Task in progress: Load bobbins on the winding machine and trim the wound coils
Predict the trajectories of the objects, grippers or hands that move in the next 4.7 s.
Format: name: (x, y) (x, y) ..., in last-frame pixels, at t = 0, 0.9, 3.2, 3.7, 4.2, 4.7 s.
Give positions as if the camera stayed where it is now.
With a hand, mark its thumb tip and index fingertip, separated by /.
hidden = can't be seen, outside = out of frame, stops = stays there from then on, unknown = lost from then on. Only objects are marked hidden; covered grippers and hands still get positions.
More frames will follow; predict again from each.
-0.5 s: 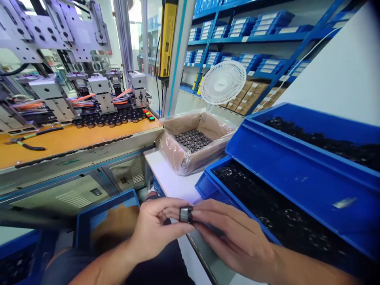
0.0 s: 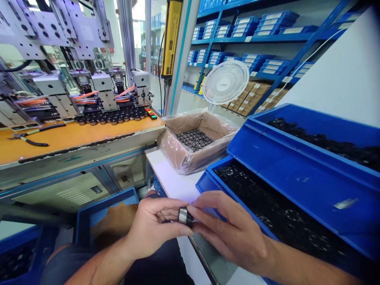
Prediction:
silver metal stator core: (183, 215) (192, 225) hidden hidden hidden hidden
black plastic end cap: (189, 217) (195, 224) hidden hidden hidden hidden
silver metal stator core: hidden hidden hidden hidden (197, 135) (168, 204)
left hand: (195, 237)/(190, 204) (193, 232)/(194, 218) unknown
right hand: (197, 222)/(187, 210) (205, 226)/(192, 218) unknown

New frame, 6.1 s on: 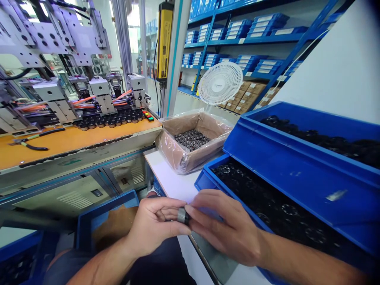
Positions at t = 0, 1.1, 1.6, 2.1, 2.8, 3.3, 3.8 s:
silver metal stator core: (182, 215) (163, 212) (150, 203) (161, 206) (181, 213) (178, 216) (184, 221)
black plastic end cap: (188, 217) (166, 213) (148, 204) (157, 206) (177, 213) (174, 215) (181, 221)
black plastic end cap: hidden hidden hidden (217, 200) (186, 213) (185, 218) (188, 222)
left hand: (194, 236)/(187, 204) (178, 226)/(168, 204) (160, 218)/(157, 198) (169, 220)/(167, 199) (192, 231)/(185, 206) (191, 237)/(183, 207) (202, 242)/(187, 209)

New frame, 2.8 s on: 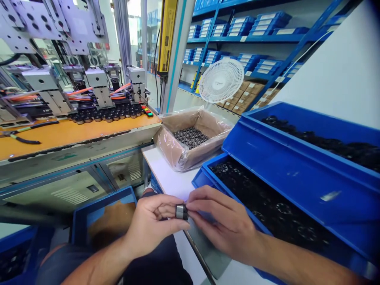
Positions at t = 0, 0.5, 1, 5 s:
silver metal stator core: (180, 211) (178, 215) (184, 221) hidden
black plastic end cap: (176, 211) (174, 214) (181, 221) hidden
black plastic end cap: (186, 212) (185, 217) (188, 222) hidden
left hand: (192, 231)/(184, 205) (190, 237)/(183, 206) (202, 242)/(188, 209) outside
right hand: (193, 209)/(186, 209) (192, 220)/(185, 211) (200, 228)/(190, 217) (21, 158)/(20, 129)

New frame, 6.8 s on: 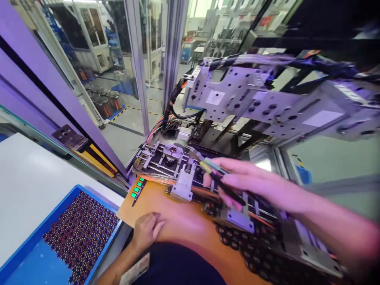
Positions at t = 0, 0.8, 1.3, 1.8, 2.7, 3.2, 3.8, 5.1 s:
black-handled cutting pliers: (213, 173) (192, 151) (188, 149) (247, 161) (247, 168) (330, 180) (345, 195) outside
left hand: (163, 223)/(162, 218) (159, 219)/(162, 214) (159, 217)/(162, 214) (161, 217)/(161, 211) (162, 216)/(162, 211) stops
right hand: (220, 175)/(207, 181) (178, 150)/(185, 147) (177, 147)/(181, 151) (225, 161)/(235, 168) (229, 167)/(238, 173) (300, 175)/(310, 188) (313, 188)/(329, 203) outside

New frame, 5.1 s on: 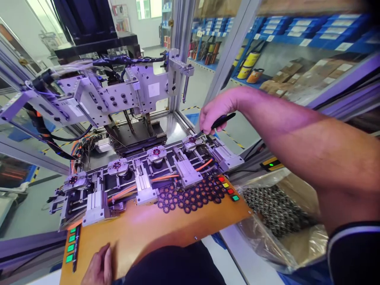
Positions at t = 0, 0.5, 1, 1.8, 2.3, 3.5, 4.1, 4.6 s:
black-handled cutting pliers: (214, 125) (212, 126) (155, 254) (149, 228) stops
copper-wound stator coil: (74, 180) (74, 180) (74, 180) (74, 180) (74, 180) (76, 187) (64, 194) (94, 275)
copper-wound stator coil: (117, 165) (117, 165) (117, 165) (117, 165) (117, 165) (119, 169) (122, 167) (120, 257)
left hand: (110, 253)/(108, 246) (111, 252)/(109, 246) (123, 255)/(126, 246) (136, 242)/(138, 228) (122, 274)/(124, 255) (81, 190)/(80, 180) (70, 203)/(66, 195) (98, 272)/(104, 267)
right hand: (204, 132)/(208, 135) (200, 133)/(208, 135) (173, 268)/(151, 239) (161, 237)/(160, 232) (161, 255)/(156, 251) (117, 178)/(115, 172) (118, 178)/(118, 174) (115, 260)/(118, 260)

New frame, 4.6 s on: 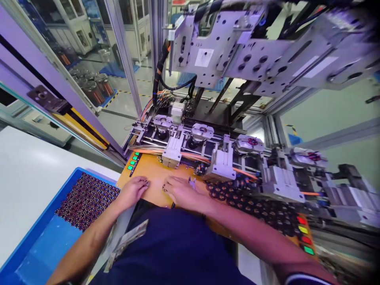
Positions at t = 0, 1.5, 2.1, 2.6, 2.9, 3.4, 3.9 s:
copper-wound stator coil: (145, 184) (155, 173) stops
copper-wound stator coil: (166, 188) (161, 175) stops
copper-wound stator coil: (252, 142) (251, 139) (150, 180) stops
copper-wound stator coil: (313, 156) (342, 149) (160, 183) stops
unwound black and silver bobbin: hidden hidden hidden (217, 191) (210, 199) (197, 202) (173, 116)
left hand: (147, 184)/(150, 185) (259, 156)/(256, 149) (150, 185)/(150, 182) (159, 183)/(161, 173) (187, 205)/(192, 191) (198, 210)/(203, 195) (152, 181)/(147, 168)
right hand: (165, 186)/(166, 189) (339, 158)/(341, 161) (175, 196)/(171, 193) (217, 197)/(213, 192) (214, 204)/(210, 202) (201, 208)/(195, 208) (174, 122)/(172, 126)

